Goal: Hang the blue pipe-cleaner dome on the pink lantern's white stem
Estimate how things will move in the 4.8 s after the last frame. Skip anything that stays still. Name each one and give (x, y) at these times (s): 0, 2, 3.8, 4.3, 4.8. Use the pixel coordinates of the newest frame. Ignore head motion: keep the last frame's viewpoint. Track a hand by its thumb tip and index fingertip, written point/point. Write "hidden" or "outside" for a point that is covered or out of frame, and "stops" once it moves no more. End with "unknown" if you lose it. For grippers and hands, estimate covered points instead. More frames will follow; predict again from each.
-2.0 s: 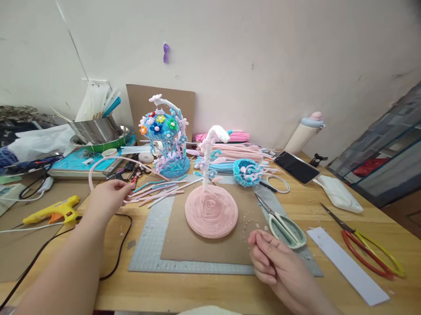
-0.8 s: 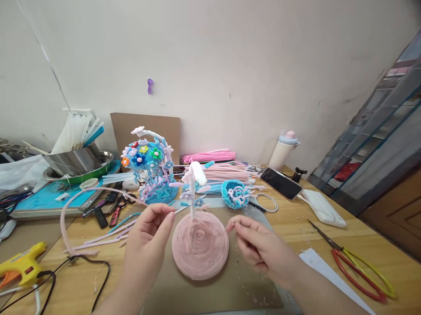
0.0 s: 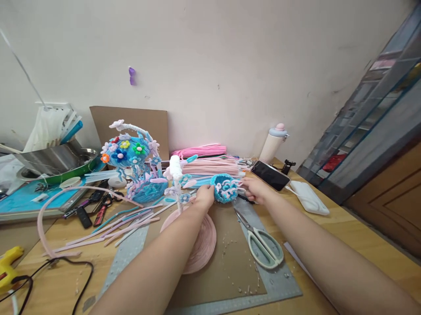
blue pipe-cleaner dome: (225, 188) hidden (183, 235) (182, 244) (169, 259)
right hand: (239, 178)/(236, 179) outside (226, 261)/(221, 272) (205, 272)/(199, 284) (185, 299)/(173, 309)

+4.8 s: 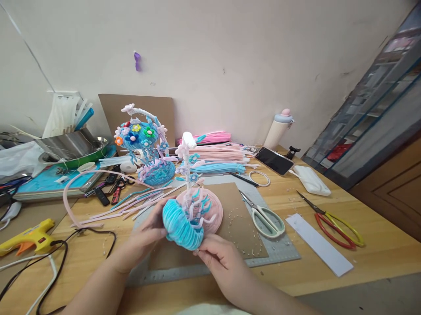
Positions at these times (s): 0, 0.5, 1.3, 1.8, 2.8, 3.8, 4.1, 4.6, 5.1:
blue pipe-cleaner dome: (182, 224) (177, 264) (159, 224) (138, 201) (169, 210) (172, 216) (173, 218) stops
pink lantern base with white stem: (205, 211) (205, 211) (205, 211) (196, 213) (191, 224) (195, 224) stops
left hand: (169, 225)/(175, 199) (170, 283)/(154, 248) (148, 235)/(140, 222) (123, 206)/(130, 202) (161, 219)/(153, 213) unknown
right hand: (198, 251)/(189, 258) (213, 265)/(198, 277) (203, 220)/(202, 231) (212, 191)/(213, 196) (210, 205)/(210, 211) (212, 201)/(210, 209) (212, 202)/(210, 209) (210, 206)/(209, 212) (191, 256)/(190, 272)

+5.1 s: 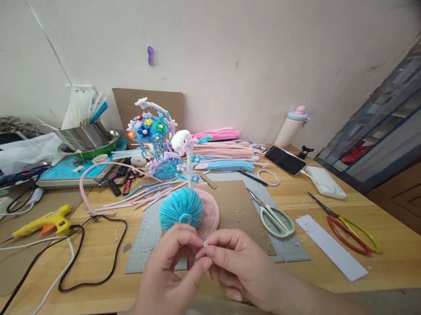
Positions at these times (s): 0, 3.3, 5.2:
short clear bead string: (206, 245) (192, 256) (192, 260)
right hand: (204, 246)/(202, 261) (194, 250)/(197, 256) (194, 255)/(199, 260)

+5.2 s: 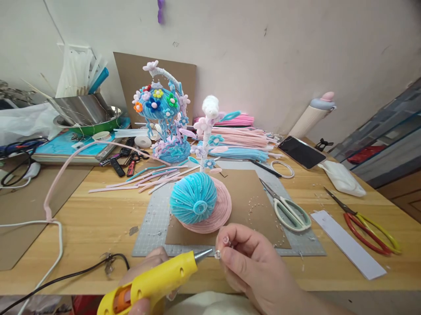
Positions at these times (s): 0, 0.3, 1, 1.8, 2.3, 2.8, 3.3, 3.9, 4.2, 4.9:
yellow hot glue gun: hidden hidden (122, 268) (139, 197) (143, 196) (143, 197) (145, 197) stops
short clear bead string: (218, 254) (216, 251) (220, 230) (206, 214) (206, 211) stops
right hand: (222, 248)/(224, 253) (220, 244)/(220, 250) (220, 223)/(222, 231) (214, 216)/(205, 217) (213, 213)/(206, 213) (213, 213)/(206, 213) (213, 211)/(206, 210) (214, 211)/(206, 208) stops

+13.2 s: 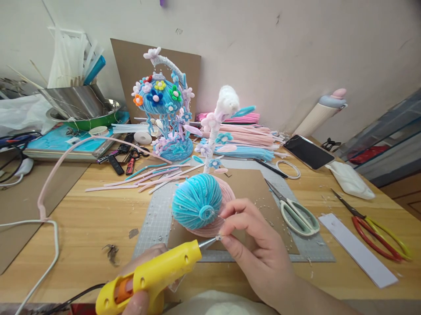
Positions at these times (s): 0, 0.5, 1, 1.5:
yellow hot glue gun: hidden hidden (105, 256) (148, 197)
short clear bead string: (218, 237) (215, 237) (213, 226) (206, 224)
right hand: (225, 233)/(222, 239) (225, 234)/(220, 240) (225, 228)/(220, 233) (217, 225)/(212, 229)

